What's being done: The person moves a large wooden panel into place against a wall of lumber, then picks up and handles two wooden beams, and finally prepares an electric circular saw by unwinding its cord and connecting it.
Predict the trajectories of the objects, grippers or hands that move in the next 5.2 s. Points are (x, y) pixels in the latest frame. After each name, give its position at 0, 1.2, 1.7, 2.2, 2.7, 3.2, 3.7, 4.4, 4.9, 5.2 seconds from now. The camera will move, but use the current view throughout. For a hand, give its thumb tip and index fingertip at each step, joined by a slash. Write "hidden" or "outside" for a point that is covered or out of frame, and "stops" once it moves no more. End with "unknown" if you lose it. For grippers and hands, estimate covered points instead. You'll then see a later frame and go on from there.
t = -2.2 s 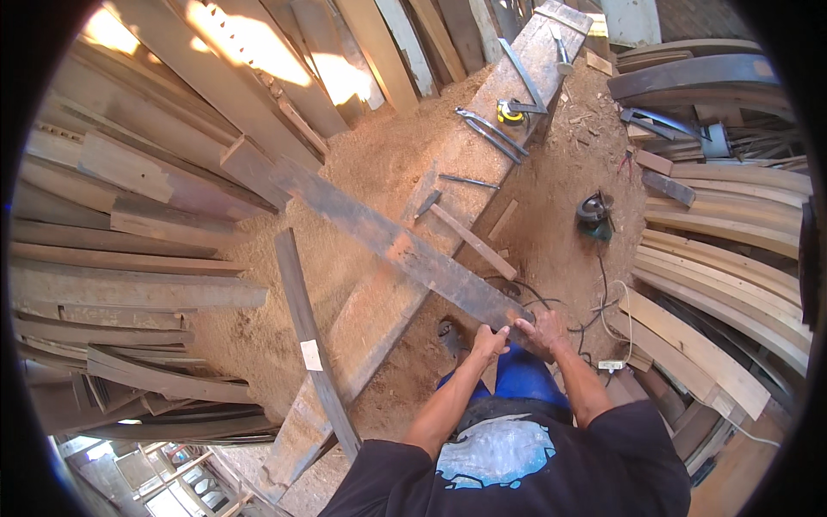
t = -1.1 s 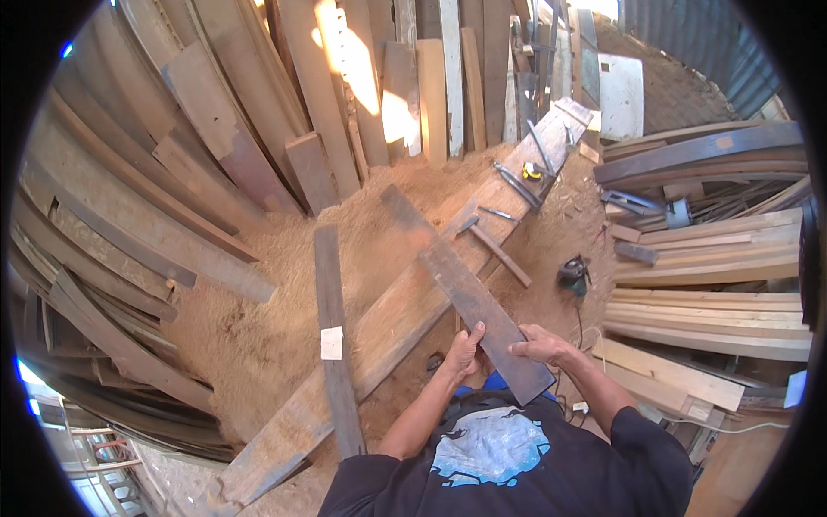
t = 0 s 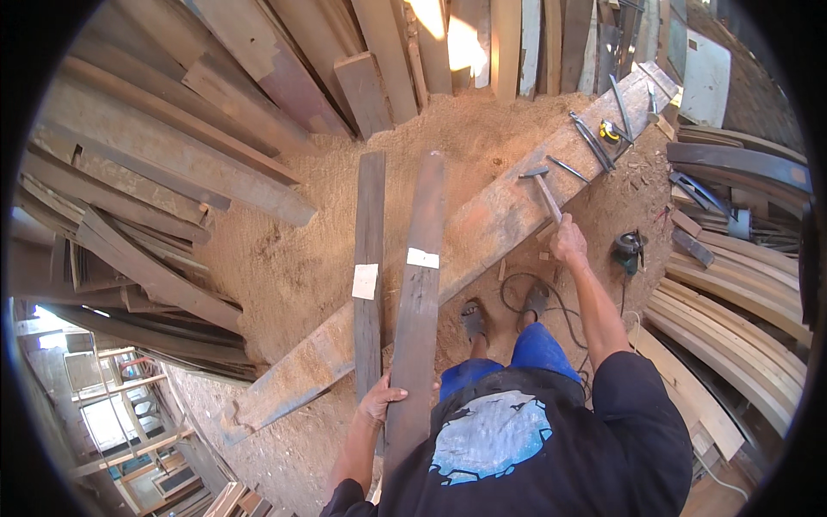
dark wooden plank with narrow pale block: (417, 304) (414, 306) (412, 305) (412, 305) (412, 309) (411, 306) (413, 308) (416, 313) (473, 283) (569, 259)
wooden-handled hammer: (548, 198) (441, 281) (448, 258) (435, 258) (466, 239) (433, 265) (433, 280) (513, 245) stops
left hand: (410, 393)/(422, 360) (409, 377)/(411, 347) (408, 378)/(412, 349) (410, 378)/(412, 349) (409, 378)/(412, 350) (409, 377)/(411, 351) (408, 375)/(413, 351) (403, 394)/(404, 359) (402, 356)/(376, 324) (390, 316)/(350, 304)
right hand: (555, 234)/(563, 224) (472, 319)/(468, 290) (462, 298)/(465, 274) (461, 294)/(460, 274) (465, 286)/(468, 275) (457, 295)/(460, 275) (458, 306)/(459, 291) (491, 267)/(502, 255) (474, 261)/(467, 258) (574, 259)/(565, 239)

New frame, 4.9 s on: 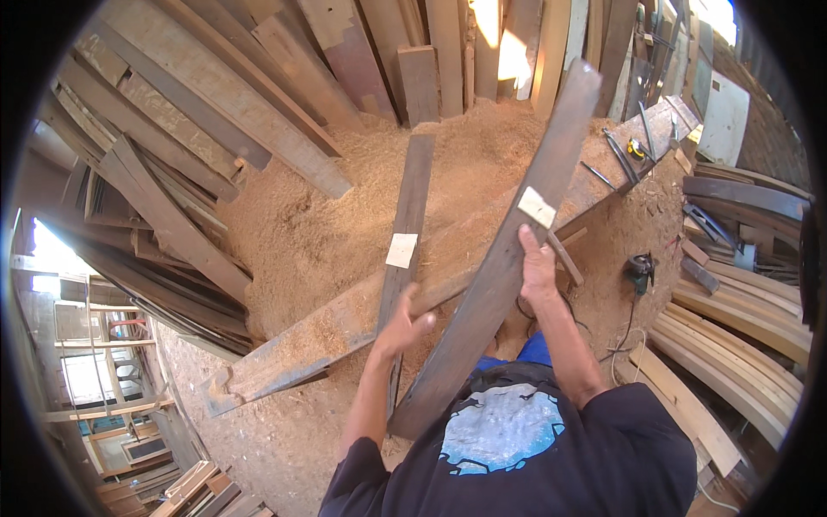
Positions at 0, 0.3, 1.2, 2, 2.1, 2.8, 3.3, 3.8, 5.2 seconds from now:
dark wooden plank with narrow pale block: (517, 252) (606, 225) (777, 322) (797, 312) (799, 301) hidden (776, 123) (725, 71) (697, 61)
dark wooden plank with square pale block: (402, 256) (400, 249) (579, 67) (741, 83) (730, 71) (691, 13) (680, 3) (682, 4) hidden
left hand: (436, 323)/(410, 291) (416, 295)/(376, 278) (580, 243)/(566, 196) (754, 206)/(740, 152) (748, 183)/(733, 136) (722, 83)/(704, 58) (716, 73)/(696, 51) (722, 73)/(698, 58) (697, 115)/(685, 109)
right hand: (521, 230)/(513, 229) (616, 225)/(607, 211) (752, 336)/(756, 327) (777, 327)/(778, 321) (779, 314)/(781, 310) (796, 194)/(797, 195) (764, 123)/(765, 124) (726, 82)/(726, 83) (710, 64)/(708, 61)

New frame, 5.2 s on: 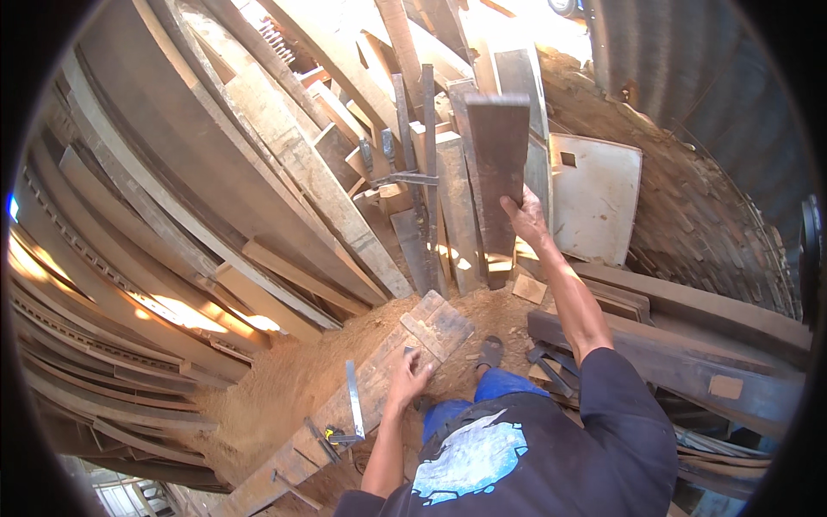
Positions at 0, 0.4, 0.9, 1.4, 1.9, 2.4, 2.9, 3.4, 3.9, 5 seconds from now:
left hand: (433, 367)/(421, 351) (453, 405)/(441, 390) (428, 416)/(415, 403) (391, 465)/(385, 461) (443, 478)/(455, 475) (430, 477)/(441, 469) outside (458, 482)/(457, 473) (409, 452)/(403, 449) (438, 469)/(438, 464)
right hand: (503, 199)/(506, 184) (512, 205)/(524, 193) (464, 316)/(468, 317) (389, 373)/(392, 369) (358, 411)/(360, 405) (352, 465)/(350, 459) (338, 503)/(337, 496) (365, 516)/(362, 512) outside (387, 488)/(389, 487)

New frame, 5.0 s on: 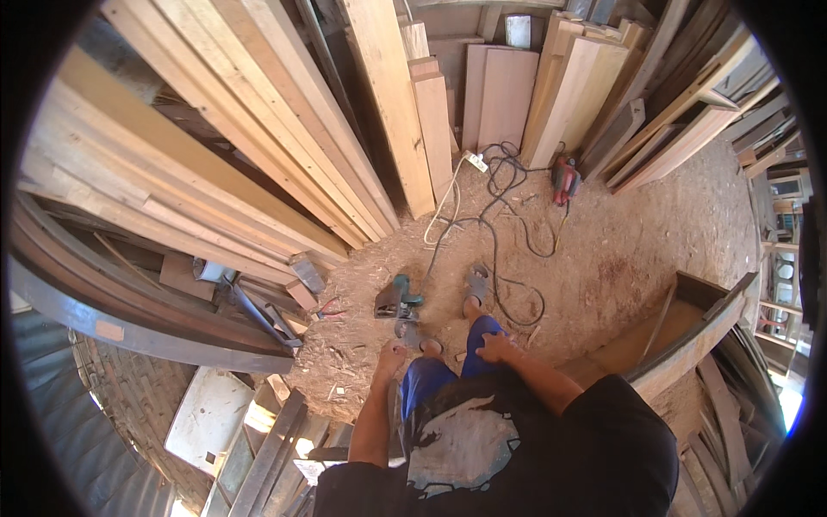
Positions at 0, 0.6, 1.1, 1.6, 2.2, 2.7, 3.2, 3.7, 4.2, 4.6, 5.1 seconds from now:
black power cord: (495, 258) (495, 258) (492, 261) (485, 315) (491, 307) (351, 268) (386, 262) (462, 265) (468, 294) (489, 269) (485, 283)
white power strip: (477, 162) (477, 162) (477, 162) (477, 162) (477, 162) (477, 162) (477, 162) (477, 162) (470, 248) (462, 231) (461, 257)
left hand: (403, 348)/(402, 349) (440, 277)/(420, 268) (479, 257)/(475, 258) (457, 348)/(452, 352) (439, 349)/(434, 356) (412, 194)/(423, 205) (395, 342)/(403, 294) (428, 287)/(444, 291) (478, 326)/(493, 321) (441, 263)/(469, 278) (504, 324)/(503, 327)
right hand: (479, 353)/(486, 337) (499, 330)/(509, 316) (499, 331)/(510, 317) (559, 276)/(541, 271) (566, 258)/(554, 258) (417, 340)/(417, 345) (450, 337)/(438, 337) (492, 253)/(482, 262) (503, 250)/(481, 261) (485, 283)/(471, 281) (481, 235)/(474, 245)

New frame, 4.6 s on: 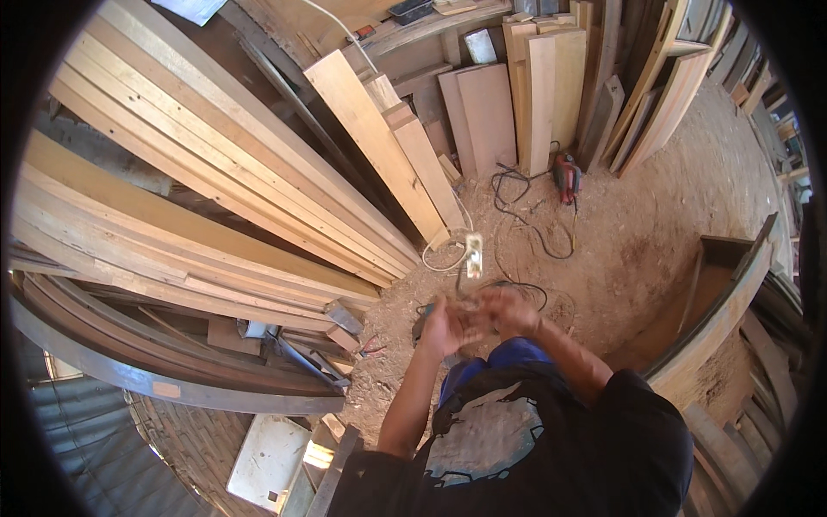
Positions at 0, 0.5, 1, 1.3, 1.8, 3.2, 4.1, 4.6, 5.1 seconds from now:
teal circular saw: (424, 323) (424, 323) (424, 323) (424, 323) (424, 323) (430, 334) (424, 330) (384, 373) (393, 388)
black power cord: (498, 287) (499, 300) (501, 284) (443, 284) (496, 305) (431, 317) stops
white power strip: (474, 256) (481, 279) (483, 314) (507, 308) (471, 315) (495, 214) stops
left hand: (445, 294)/(474, 302) (508, 336)/(511, 339) (459, 295)/(479, 297) (498, 287)/(494, 287) (458, 291)/(448, 290) (466, 391)/(448, 392) (426, 356)/(428, 347) (399, 389)/(381, 374) (407, 400)/(380, 384)
right hand: (484, 304)/(473, 305) (479, 260)/(476, 270) (486, 306)/(481, 308) (498, 313)/(497, 298) (541, 290)/(546, 278) (456, 332)/(455, 325) (451, 347)/(445, 340) (444, 359)/(448, 362) (417, 341)/(417, 347)

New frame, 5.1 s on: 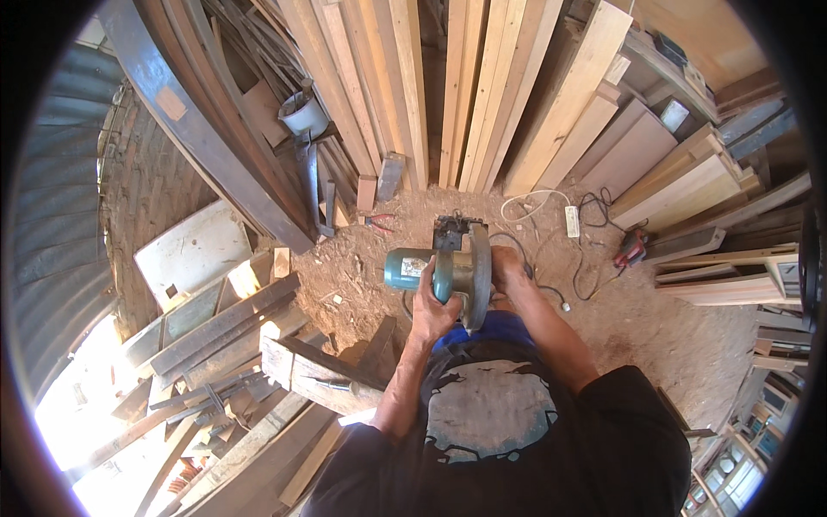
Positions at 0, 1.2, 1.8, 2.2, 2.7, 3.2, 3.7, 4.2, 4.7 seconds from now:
teal circular saw: (446, 271) (448, 268) (454, 253) (441, 266) (442, 285) (439, 274) (460, 238) (451, 279) (442, 256)
black power cord: (517, 246) (517, 246) (517, 246) (517, 246) (517, 246) (508, 260) (518, 273) (514, 214) (530, 283)
left hand: (454, 293)/(435, 256) (440, 248)/(458, 253) (421, 250)/(422, 259) (456, 275)/(425, 244) (469, 302)/(445, 277) (446, 277)/(425, 261) (424, 241)/(424, 252) (413, 309)/(431, 263) (414, 250)/(412, 255)
right hand: (481, 250)/(474, 254) (491, 275)/(483, 266) (527, 269)/(523, 265) (510, 270)/(503, 268) (486, 280)/(482, 284) (515, 279)/(514, 278) (437, 314)/(438, 280) (537, 204)/(541, 204) (496, 319)/(498, 325)

